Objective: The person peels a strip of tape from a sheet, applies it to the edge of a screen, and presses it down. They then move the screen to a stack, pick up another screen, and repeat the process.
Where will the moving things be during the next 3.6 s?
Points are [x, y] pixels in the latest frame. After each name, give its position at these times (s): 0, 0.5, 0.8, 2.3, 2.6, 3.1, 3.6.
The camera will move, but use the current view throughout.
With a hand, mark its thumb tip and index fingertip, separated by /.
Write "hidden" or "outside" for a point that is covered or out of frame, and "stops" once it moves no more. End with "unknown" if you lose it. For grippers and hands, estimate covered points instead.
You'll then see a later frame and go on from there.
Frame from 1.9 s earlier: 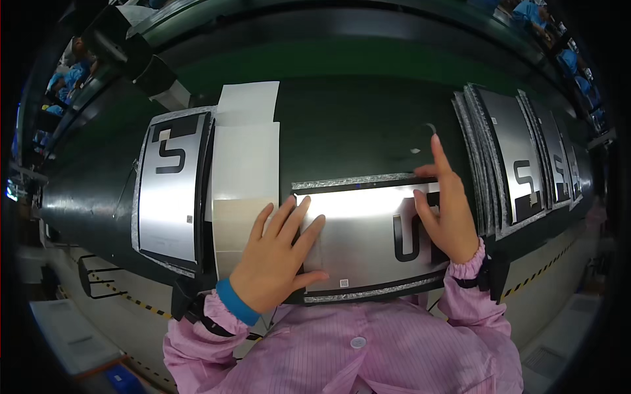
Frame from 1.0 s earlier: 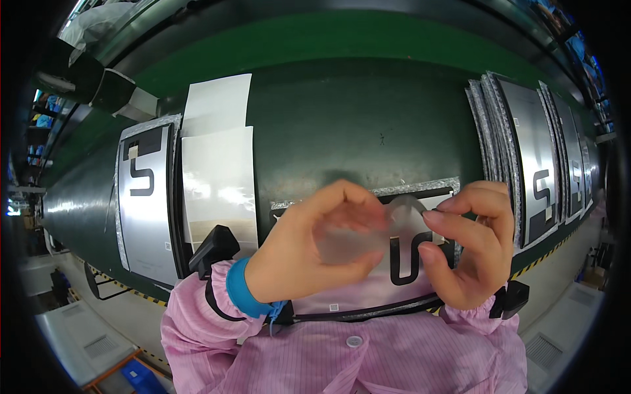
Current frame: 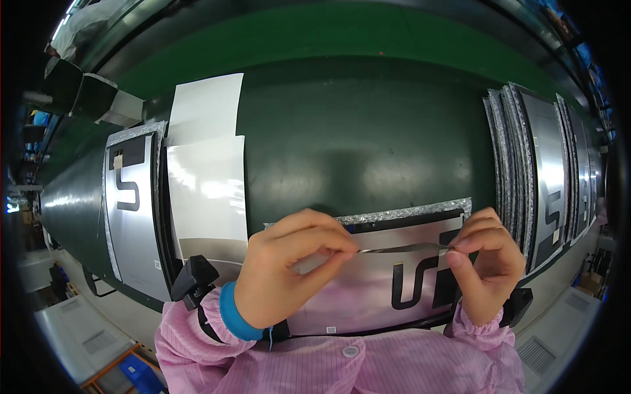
left hand: [343, 254]/[353, 244] [338, 258]/[342, 226] [338, 252]/[346, 214] [346, 235]/[369, 192] [342, 252]/[360, 217] [340, 253]/[351, 226] [325, 280]/[340, 249]
right hand: [444, 255]/[458, 248] [443, 254]/[453, 244] [442, 253]/[451, 242] [438, 237]/[445, 229] [440, 244]/[449, 233] [441, 248]/[451, 237] [441, 250]/[452, 239]

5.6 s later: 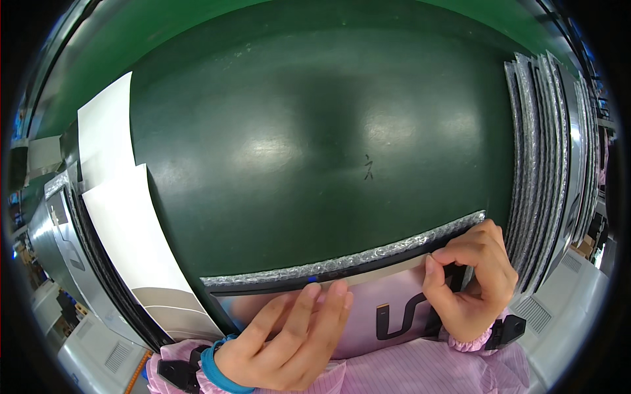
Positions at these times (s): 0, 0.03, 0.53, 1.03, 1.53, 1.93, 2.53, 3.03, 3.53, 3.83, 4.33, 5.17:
silver screen panel: [361, 315] [361, 315] [361, 315] [361, 315] [361, 315] [361, 315] [346, 323] [366, 350] [586, 163] [573, 170] [586, 285] [586, 285]
silver screen panel: [84, 268] [84, 268] [84, 268] [84, 268] [84, 268] [84, 268] [84, 268] [84, 268] [84, 268] [84, 268] [84, 268] [97, 277]
white backing sheet with tape strips: [136, 251] [136, 251] [136, 251] [136, 251] [136, 251] [136, 251] [136, 251] [136, 251] [158, 273] [178, 262] [240, 275] [231, 289]
beige tape strip: [380, 273] [381, 274] [383, 276] [376, 288] [391, 290] [374, 299] [374, 299] [374, 299] hidden hidden hidden hidden
left hand: [324, 327]/[336, 301] [325, 326]/[338, 301] [321, 315]/[336, 295] [314, 319]/[324, 295] [311, 316]/[326, 293] [307, 327]/[298, 298] [338, 341]/[341, 306] [336, 346]/[343, 322] [254, 336]/[206, 321] [267, 329]/[232, 309] [341, 345]/[303, 308] [149, 287]/[100, 281]
right hand: [432, 264]/[442, 258] [432, 265]/[441, 258] [414, 277]/[450, 254] [323, 341]/[342, 266] [378, 311]/[443, 236] [442, 257]/[492, 219] [467, 247]/[485, 194] [467, 305]/[468, 222] [594, 225]/[598, 196] [579, 230]/[579, 210] [501, 297]/[521, 263] [291, 320]/[276, 304]

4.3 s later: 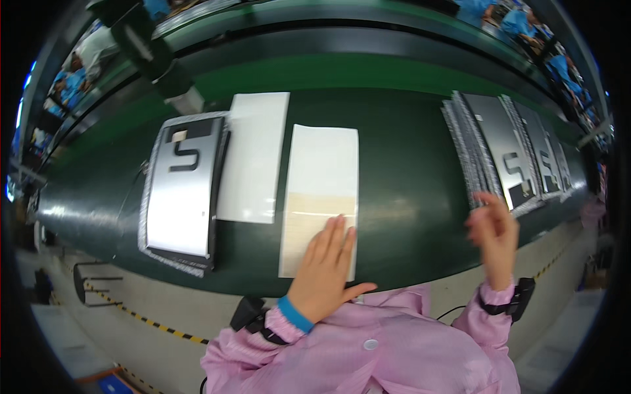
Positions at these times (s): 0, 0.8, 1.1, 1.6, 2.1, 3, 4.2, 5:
silver screen panel: [183, 187] [189, 190] [233, 197] [336, 153] [380, 200] [360, 207] stops
white backing sheet with tape strips: [320, 197] [316, 198] [322, 191] [322, 191] [242, 193] [317, 197] [328, 256] [323, 262]
left hand: [372, 286]/[352, 228] [223, 222]/[193, 191] [260, 256]/[247, 216] [268, 256]/[242, 244] [231, 250]/[220, 221] [296, 258]/[277, 213] [321, 277]/[311, 243] [314, 286]/[306, 250]
right hand: [475, 213]/[479, 193] [348, 222]/[346, 196] [295, 205]/[281, 201] [398, 143]/[378, 137] [416, 209]/[397, 202] [363, 221]/[368, 192] [361, 252]/[361, 233] [362, 263]/[361, 250]

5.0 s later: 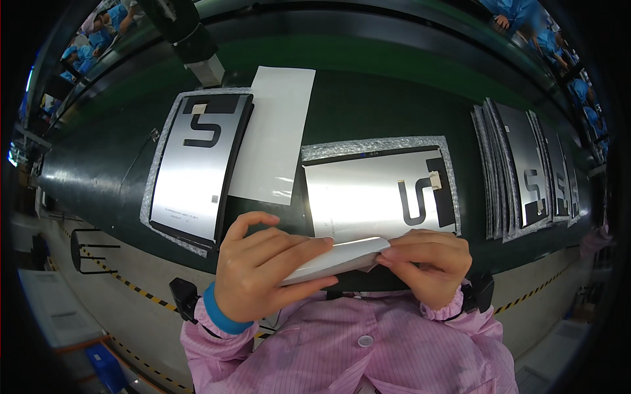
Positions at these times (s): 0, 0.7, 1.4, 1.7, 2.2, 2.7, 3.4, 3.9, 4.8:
silver screen panel: [380, 199] [380, 199] [380, 199] [380, 199] [380, 199] [380, 199] [380, 199] [389, 206] [390, 220]
white backing sheet with tape strips: [340, 256] [322, 222] [319, 213] [318, 201] [288, 196] [272, 177] stops
beige tape strip: hidden [335, 242] [319, 219] [397, 197] [407, 157] [401, 168] [399, 165] [387, 159] [399, 216]
left hand: [326, 280]/[323, 242] [310, 248]/[317, 194] [283, 223]/[287, 210] [347, 256]/[360, 207] [326, 229]/[331, 182] [375, 183]/[367, 179] [349, 180]/[347, 176] [351, 183]/[350, 175] [349, 209]/[361, 190]
right hand: [381, 261]/[383, 248] [376, 247]/[383, 236] [353, 238]/[354, 231] [417, 197]/[425, 183] [445, 170]/[448, 154] [438, 187]/[441, 175] [441, 161]/[445, 150] [412, 182]/[416, 147] [434, 250]/[447, 240]

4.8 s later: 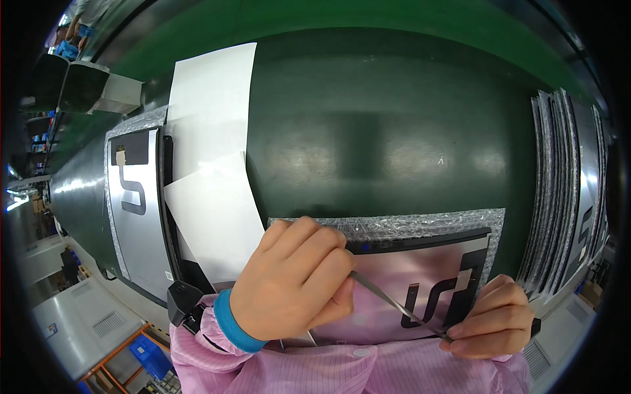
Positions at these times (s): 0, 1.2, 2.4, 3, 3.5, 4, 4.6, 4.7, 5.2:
beige tape strip: [396, 305] [405, 315] [415, 259] [421, 268] [421, 262] [420, 261] [412, 258] stops
left hand: [328, 282]/[340, 270] [345, 300]/[334, 302] [365, 276]/[366, 257] [354, 279]/[362, 265] [354, 274]/[361, 260] [360, 270]/[358, 248] [360, 267]/[355, 247] [358, 268]/[353, 250] [357, 278]/[362, 252]
right hand: [434, 344]/[451, 346] [445, 328]/[470, 322] [461, 263]/[473, 257] [466, 261]/[479, 255] [465, 263]/[479, 257] [466, 259]/[480, 254] [458, 258]/[471, 254] stops

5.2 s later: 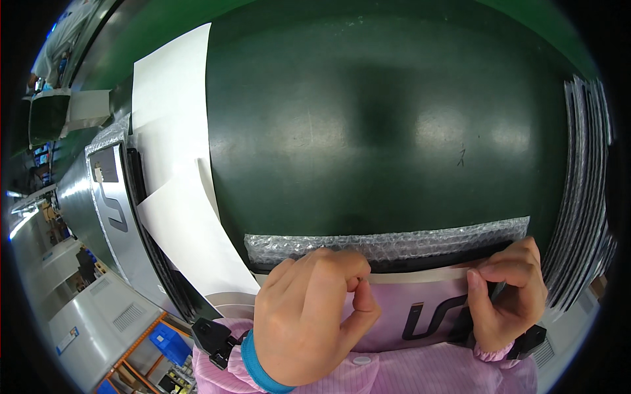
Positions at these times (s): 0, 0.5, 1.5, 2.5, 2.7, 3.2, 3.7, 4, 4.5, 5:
left hand: [353, 294]/[355, 275] [357, 287]/[366, 258] [371, 319]/[384, 303] [365, 317]/[381, 294] [366, 314]/[381, 291] [377, 319]/[387, 290] [349, 304]/[380, 277] [348, 291]/[358, 261] [363, 268]/[374, 238] [387, 288]/[397, 258]
right hand: [472, 272]/[487, 275] [472, 273]/[486, 276] [470, 269]/[486, 269] [464, 266]/[480, 266] [463, 264]/[478, 263] [470, 259]/[491, 248] [399, 305]/[452, 240] [427, 280]/[476, 230] [397, 275]/[433, 229] [474, 246]/[515, 214]

